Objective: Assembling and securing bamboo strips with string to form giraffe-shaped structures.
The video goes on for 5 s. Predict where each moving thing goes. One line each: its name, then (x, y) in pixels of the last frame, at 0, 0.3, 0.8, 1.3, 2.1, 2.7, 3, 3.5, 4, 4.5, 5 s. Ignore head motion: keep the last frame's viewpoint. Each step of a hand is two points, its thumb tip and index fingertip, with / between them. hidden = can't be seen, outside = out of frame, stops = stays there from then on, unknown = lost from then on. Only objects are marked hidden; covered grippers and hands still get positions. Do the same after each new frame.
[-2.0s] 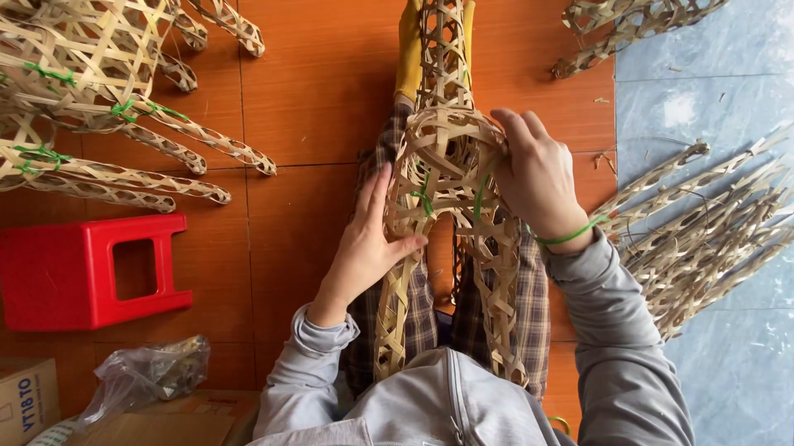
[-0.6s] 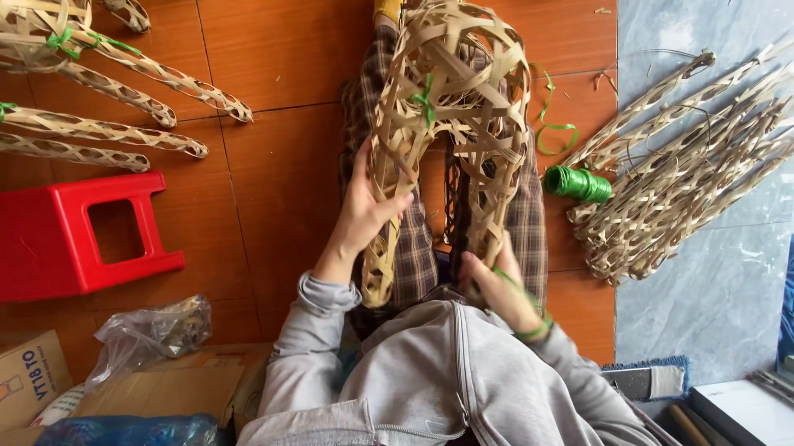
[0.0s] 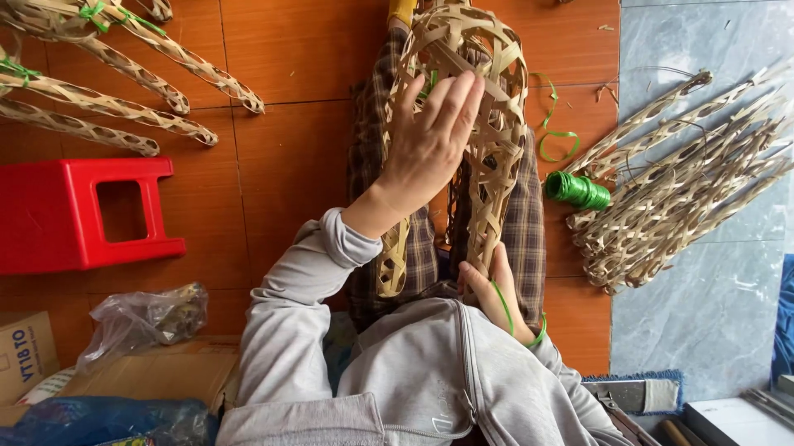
piece of green plastic string: (509, 312) (509, 314) (508, 308) (505, 311) (608, 335) (509, 236) (513, 202) (490, 95) hidden hidden hidden
left hand: (460, 114)/(481, 78) (463, 122)/(484, 83) (455, 140)/(476, 92) (460, 122)/(465, 95) (471, 118)/(474, 78) (478, 200)/(481, 205) (479, 177)/(489, 182) (474, 181)/(476, 171) (479, 170)/(461, 129) (481, 156)/(482, 107) (486, 151)/(473, 109)
right hand: (462, 264)/(472, 243) (464, 267)/(473, 240) (464, 269)/(474, 233) (462, 266)/(475, 233) (535, 256)/(541, 239) (484, 205)/(477, 168) (488, 159)/(486, 154) (501, 96)/(506, 93) (491, 102)/(500, 114) (502, 102)/(506, 106) (496, 126)/(504, 126)

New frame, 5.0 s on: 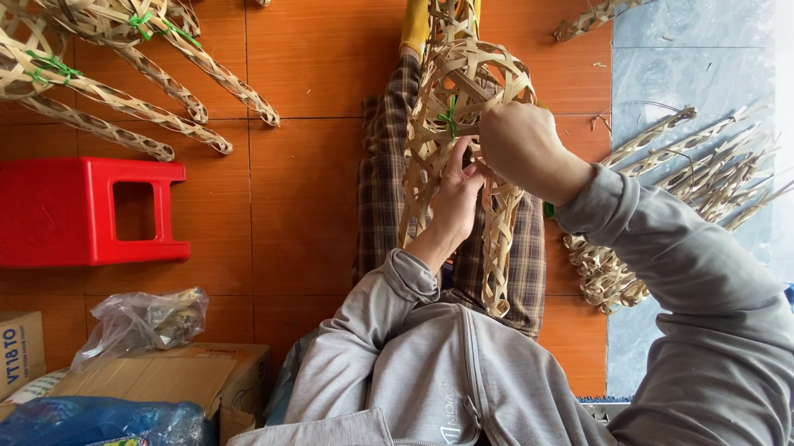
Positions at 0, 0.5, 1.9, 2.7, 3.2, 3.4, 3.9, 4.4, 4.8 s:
piece of green plastic string: hidden hidden hidden (491, 177) (484, 146) (481, 161) (468, 175) (478, 167) (473, 178)
left hand: (487, 171)/(475, 134) (484, 173)/(475, 136) (485, 159)/(475, 162) (503, 134)/(499, 139) (480, 155)/(480, 153) (466, 118)/(465, 138) (488, 146)/(478, 152) (482, 160)/(478, 152) (485, 158)/(474, 151)
right hand: (496, 149)/(504, 149) (491, 142)/(499, 147) (482, 168)/(490, 164) (490, 165)/(497, 156) (488, 168)/(488, 163) (495, 179)/(496, 180) (472, 213)/(473, 206) (500, 203)/(501, 204) (485, 164)/(489, 146)

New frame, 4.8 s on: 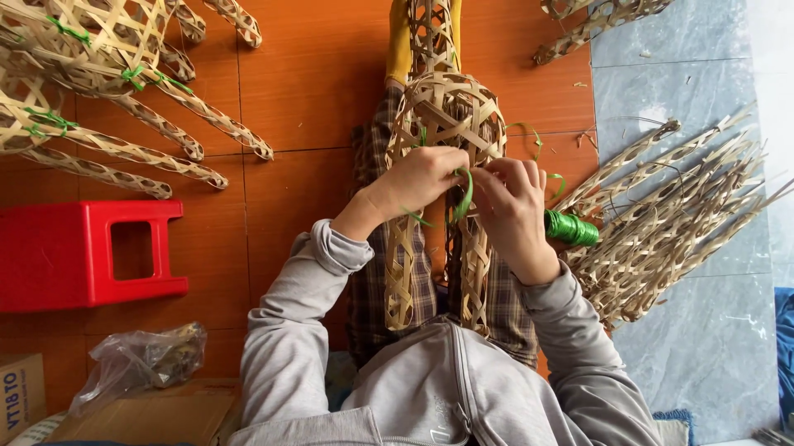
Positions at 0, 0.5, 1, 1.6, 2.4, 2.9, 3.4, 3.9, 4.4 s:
woven bamboo giraffe frame: (447, 126) (447, 126) (447, 126) (447, 126) (447, 126) (447, 126) (447, 126) (431, 166) (440, 109)
piece of green plastic string: (465, 196) (498, 169) (441, 212) (414, 212) (487, 245) (547, 362) (489, 305) hidden hidden
red-handled knife: hidden hidden hidden hidden (550, 225) (502, 195) (536, 285) hidden hidden
left hand: (470, 181)/(459, 174) (460, 186)/(456, 181) (457, 163)/(464, 169) (473, 169)/(462, 170) (474, 192)/(470, 184) (522, 335)/(517, 329) (374, 222)/(359, 189) (404, 291)/(384, 227) (411, 250)/(391, 199)
right hand: (469, 187)/(471, 170) (468, 195)/(466, 182) (467, 184)/(471, 177) (558, 192)/(552, 194) (540, 242)/(556, 223) (488, 230)/(502, 202) (541, 251)/(539, 241) (501, 185)/(477, 170) (458, 189)/(482, 147)

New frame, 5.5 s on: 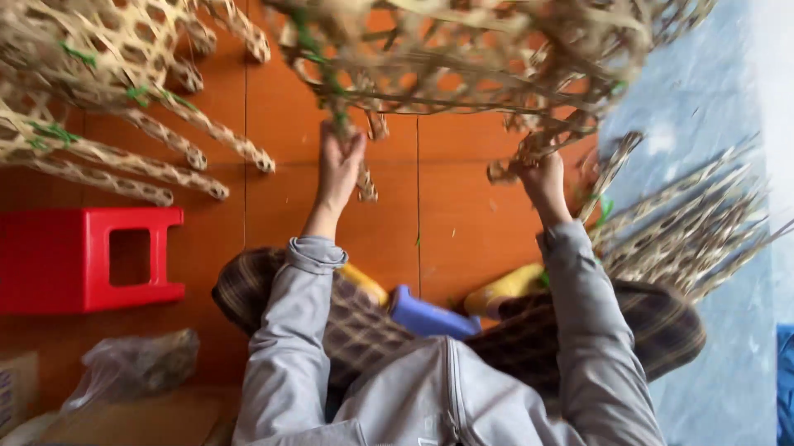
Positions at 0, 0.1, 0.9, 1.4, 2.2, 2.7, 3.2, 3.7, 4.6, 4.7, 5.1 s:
woven bamboo giraffe frame: (471, 56) (483, 68) (456, 111) (449, 114) (430, 200) (425, 207) (425, 149) (449, 99) (478, 114) (481, 115) (471, 109)
left hand: (361, 134)/(350, 129) (379, 142)/(371, 135) (375, 150)/(395, 139) (363, 140)/(373, 136) (360, 131)/(360, 123) (347, 149)/(346, 145) (350, 150)/(351, 148) (348, 156)/(352, 156) (386, 154)/(378, 124) (386, 155)/(381, 129) (395, 171)/(386, 136)
right hand: (514, 162)/(521, 152) (515, 152)/(520, 144) (503, 165)/(510, 162) (518, 185)/(521, 178) (529, 139)/(534, 122) (542, 151)/(548, 134) (530, 146)/(541, 125) (503, 163)/(532, 128) (521, 151)/(548, 135) (519, 149)/(546, 132) (508, 184)/(551, 161)

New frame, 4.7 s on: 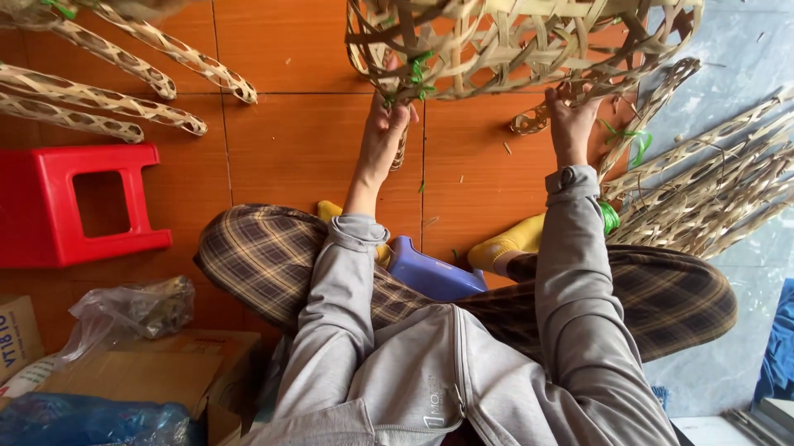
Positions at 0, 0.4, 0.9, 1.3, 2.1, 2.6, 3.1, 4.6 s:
piece of green plastic string: (633, 141) (633, 141) (633, 141) (633, 141) (437, 197) (441, 187) (440, 183) (436, 182)
left hand: (399, 102)/(392, 63) (411, 123)/(399, 75) (417, 137)/(398, 119) (400, 159)/(385, 166) (437, 172)/(432, 168) (415, 147)/(427, 150) (406, 144)/(415, 145) (408, 139)/(420, 139)
right hand: (553, 87)/(588, 66) (533, 128)/(586, 101) (557, 168)/(584, 154) (564, 135)/(569, 123) (447, 161)/(451, 146) (428, 176)/(429, 166) (428, 179)/(429, 171) (428, 177)/(430, 177)

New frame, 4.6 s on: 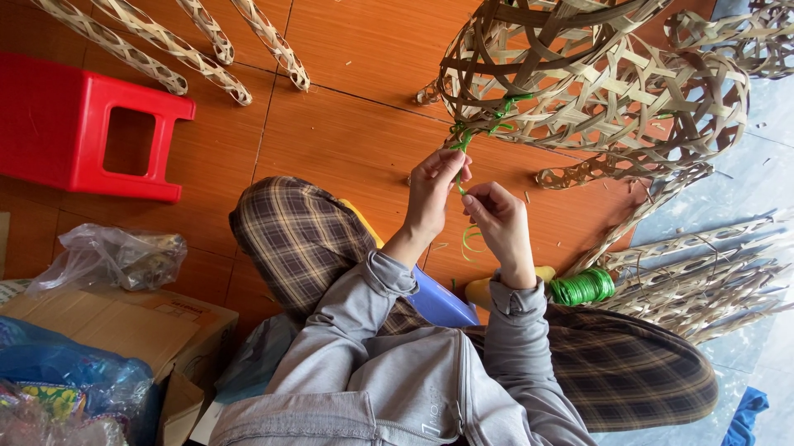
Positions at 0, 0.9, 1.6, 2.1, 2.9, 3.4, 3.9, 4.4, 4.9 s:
piece of green plastic string: (465, 204) (464, 195) (465, 196) (465, 196) (460, 227) (475, 227) (477, 236) (476, 222) (480, 222)
left hand: (460, 155)/(470, 159) (460, 159)/(466, 165) (461, 156)/(465, 168) (464, 155)/(466, 169) (474, 161)/(469, 154) (476, 150)/(475, 144) (479, 148)/(480, 141) (470, 172)/(462, 173) (473, 144)/(482, 140)
right hand: (466, 197)/(466, 198) (466, 200)/(468, 201) (468, 202)/(470, 203) (468, 203)/(471, 202) (476, 168)/(470, 179) (489, 161)/(522, 122) (476, 152)/(485, 122) (482, 148)/(479, 146) (492, 157)/(480, 151)

